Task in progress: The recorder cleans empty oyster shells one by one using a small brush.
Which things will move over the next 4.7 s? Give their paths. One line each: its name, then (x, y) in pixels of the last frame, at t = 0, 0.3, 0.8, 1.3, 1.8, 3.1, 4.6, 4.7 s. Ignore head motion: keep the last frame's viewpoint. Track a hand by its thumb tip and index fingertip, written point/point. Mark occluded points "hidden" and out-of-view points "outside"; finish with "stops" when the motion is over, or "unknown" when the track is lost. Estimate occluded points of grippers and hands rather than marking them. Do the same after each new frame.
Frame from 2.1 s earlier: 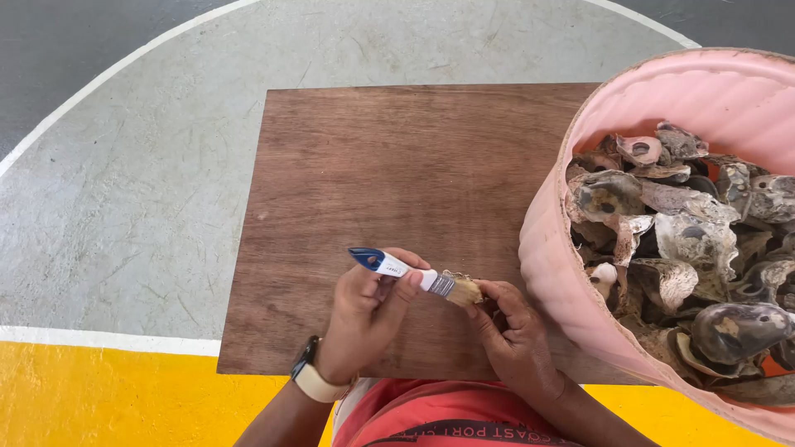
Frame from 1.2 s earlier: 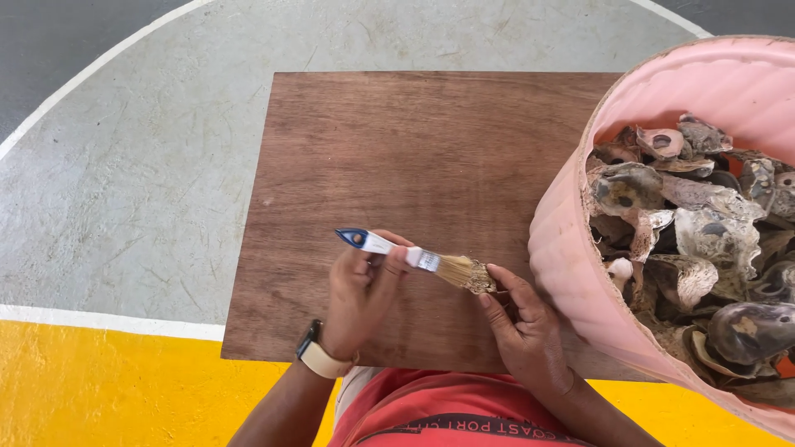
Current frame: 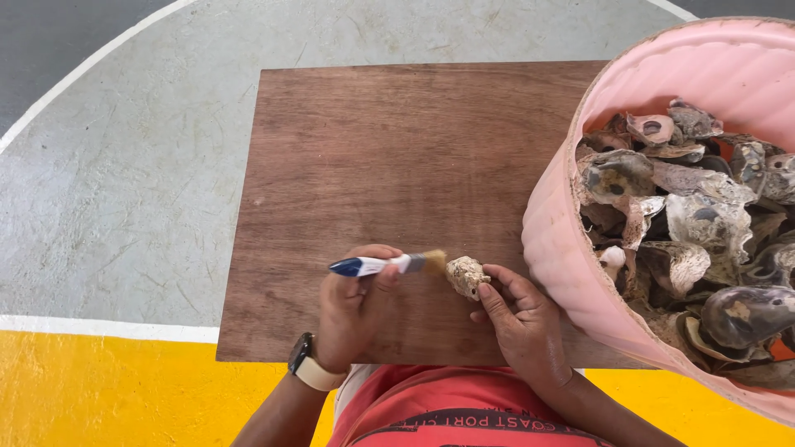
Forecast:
small blue and white paintbrush: (390, 264) (402, 272) (378, 253) (378, 254) (414, 271) (398, 264) (382, 254) (382, 258)
left hand: (394, 268)/(393, 259) (408, 279)/(408, 266) (383, 251)/(382, 247) (383, 254)/(387, 248) (414, 272)/(416, 261) (404, 265)/(396, 254) (388, 252)/(384, 246) (390, 256)/(387, 248)
right hand: (484, 289)/(481, 269) (484, 290)/(482, 269) (477, 307)/(479, 272) (476, 305)/(480, 272) (480, 304)/(483, 269) (481, 299)/(481, 268) (475, 306)/(475, 279) (475, 306)/(475, 280)

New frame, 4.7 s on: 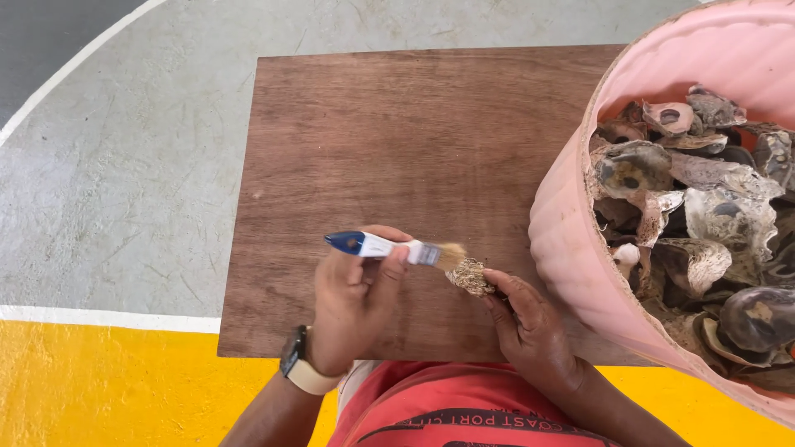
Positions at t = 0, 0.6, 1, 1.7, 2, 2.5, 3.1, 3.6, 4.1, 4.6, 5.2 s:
small blue and white paintbrush: (397, 250) (394, 247) (383, 258) (418, 282) (409, 273) (425, 284) (406, 261) (431, 260) (416, 248) (424, 257) (409, 265)
left hand: (405, 247)/(402, 239) (405, 246)/(400, 243) (389, 257)/(389, 253) (428, 283)/(420, 271) (420, 275)/(405, 264) (436, 290)/(429, 280) (416, 262)/(413, 252) (436, 263)/(427, 249) (424, 250)/(415, 240) (435, 261)/(431, 253) (418, 266)/(411, 255)
right hand: (488, 301)/(489, 274) (490, 298)/(491, 271) (477, 293)/(486, 260) (494, 274)/(480, 263) (492, 276)/(478, 266) (495, 276)/(481, 267) (490, 271)/(477, 266) (497, 265)/(479, 263) stops

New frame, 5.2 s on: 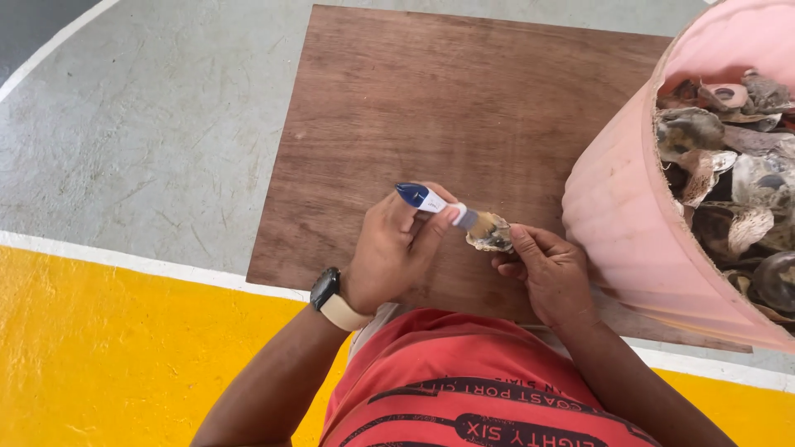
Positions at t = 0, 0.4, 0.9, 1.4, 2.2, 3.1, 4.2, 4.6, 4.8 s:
small blue and white paintbrush: (446, 210) (465, 228) (451, 219) (441, 203) (452, 205) (440, 204) (456, 234) (469, 208) (433, 186)
small cream oyster shell: (489, 232) (495, 232) (498, 233) (491, 243) (487, 253) (483, 254) (533, 235) (502, 236) (499, 233)
left hand: (455, 211)/(448, 201) (473, 237)/(466, 221) (457, 224)/(456, 209) (453, 203)/(447, 200) (462, 205)/(457, 205) (447, 196)/(433, 202) (460, 230)/(458, 226) (478, 212)/(476, 207) (442, 184)/(439, 182)
right hand: (520, 231)/(502, 230) (522, 230)/(504, 229) (504, 256)/(509, 230) (503, 266)/(507, 236) (502, 273)/(507, 251) (497, 279)/(501, 258) (538, 263)/(562, 236) (502, 255)/(521, 228) (505, 255)/(521, 230)

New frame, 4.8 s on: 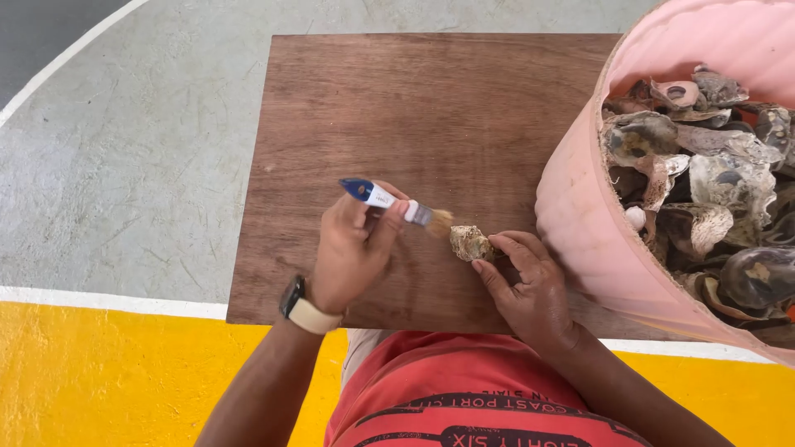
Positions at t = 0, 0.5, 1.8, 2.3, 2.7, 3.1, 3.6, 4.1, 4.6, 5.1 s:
small blue and white paintbrush: (396, 206) (429, 225) (385, 194) (407, 224) (423, 236) (394, 227) (412, 240) (435, 252) (407, 229) (338, 228)
small cream oyster shell: (471, 243) (469, 250) (461, 247) (466, 245) (466, 248) (470, 247) (468, 250) (468, 246) (463, 253) (364, 124)
left hand: (405, 204)/(402, 201) (440, 230)/(437, 223) (394, 187)/(386, 192) (418, 223)/(414, 218) (429, 235)/(424, 226) (402, 226)/(397, 217) (424, 241)/(415, 231) (446, 258)/(435, 245) (413, 233)/(403, 221) (340, 227)/(342, 220)
right hand: (478, 264)/(491, 238) (477, 271)/(484, 244) (477, 276)/(480, 252) (477, 268)/(484, 240) (475, 267)/(480, 241) (487, 259)/(484, 242) (490, 248)/(477, 245) (493, 245)/(478, 251) (487, 252)/(473, 251) (371, 139)/(380, 122)

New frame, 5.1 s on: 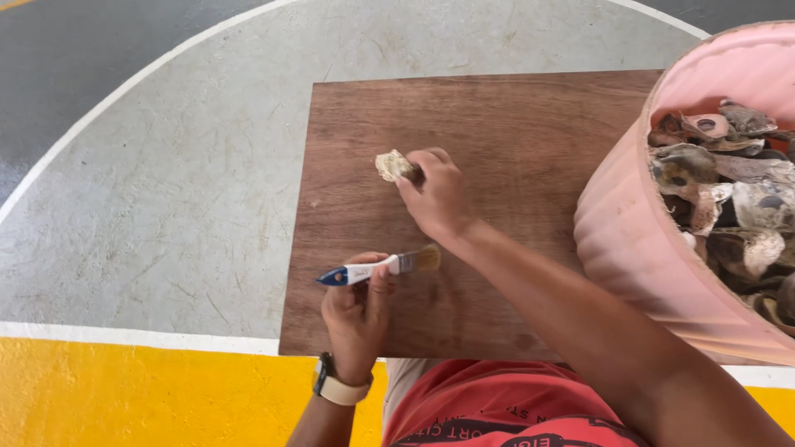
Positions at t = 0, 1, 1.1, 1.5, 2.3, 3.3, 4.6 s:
small blue and white paintbrush: (380, 267) (422, 268) (427, 268) (425, 263) (410, 278) (459, 259) (466, 266)
small cream oyster shell: (395, 166) (398, 142) stops
gray-brown oyster shell: (682, 168) (682, 168) (682, 168) (655, 155) (526, 277) (506, 270) (507, 274)
left hand: (382, 266)/(383, 259) (432, 269)/(428, 260) (436, 269)/(432, 263) (431, 265)/(428, 254) (415, 281)/(411, 271) (465, 263)/(454, 255) (473, 267)/(467, 257)
right hand: (400, 179)/(407, 162) outside (693, 156)/(690, 119) (671, 162)/(622, 143) (526, 280)/(527, 252) (512, 293)/(519, 249) (520, 287)/(518, 258)

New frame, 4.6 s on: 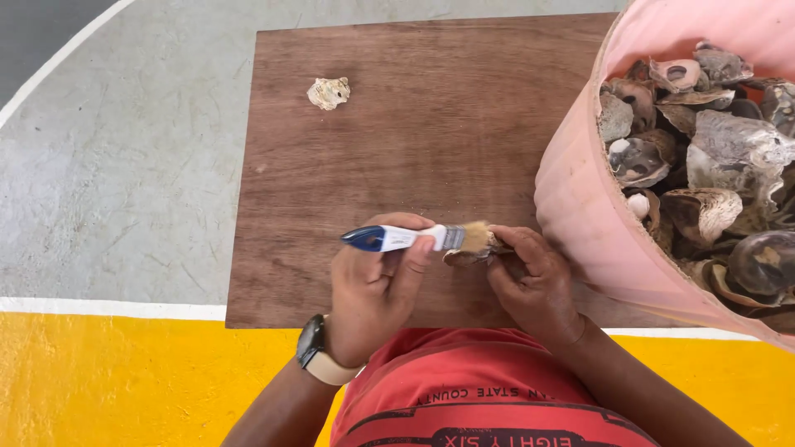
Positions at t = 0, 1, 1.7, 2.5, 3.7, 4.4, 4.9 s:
small blue and white paintbrush: (420, 238) (404, 229) (433, 246) (401, 247) (429, 240) (388, 233) (394, 231)
gray-brown oyster shell: (475, 245) (472, 254) (477, 257) (477, 264) (480, 257) stops
left hand: (427, 239)/(421, 228) (410, 224)/(400, 219) (431, 241)/(423, 235) (415, 247)/(403, 237) (435, 242)/(434, 232) (391, 231)/(394, 229) (398, 230)/(404, 226)
right hand: (493, 258)/(490, 227) (494, 266)/(492, 250) (495, 266)/(495, 250) (486, 284)/(486, 243) (492, 276)/(494, 251) stops

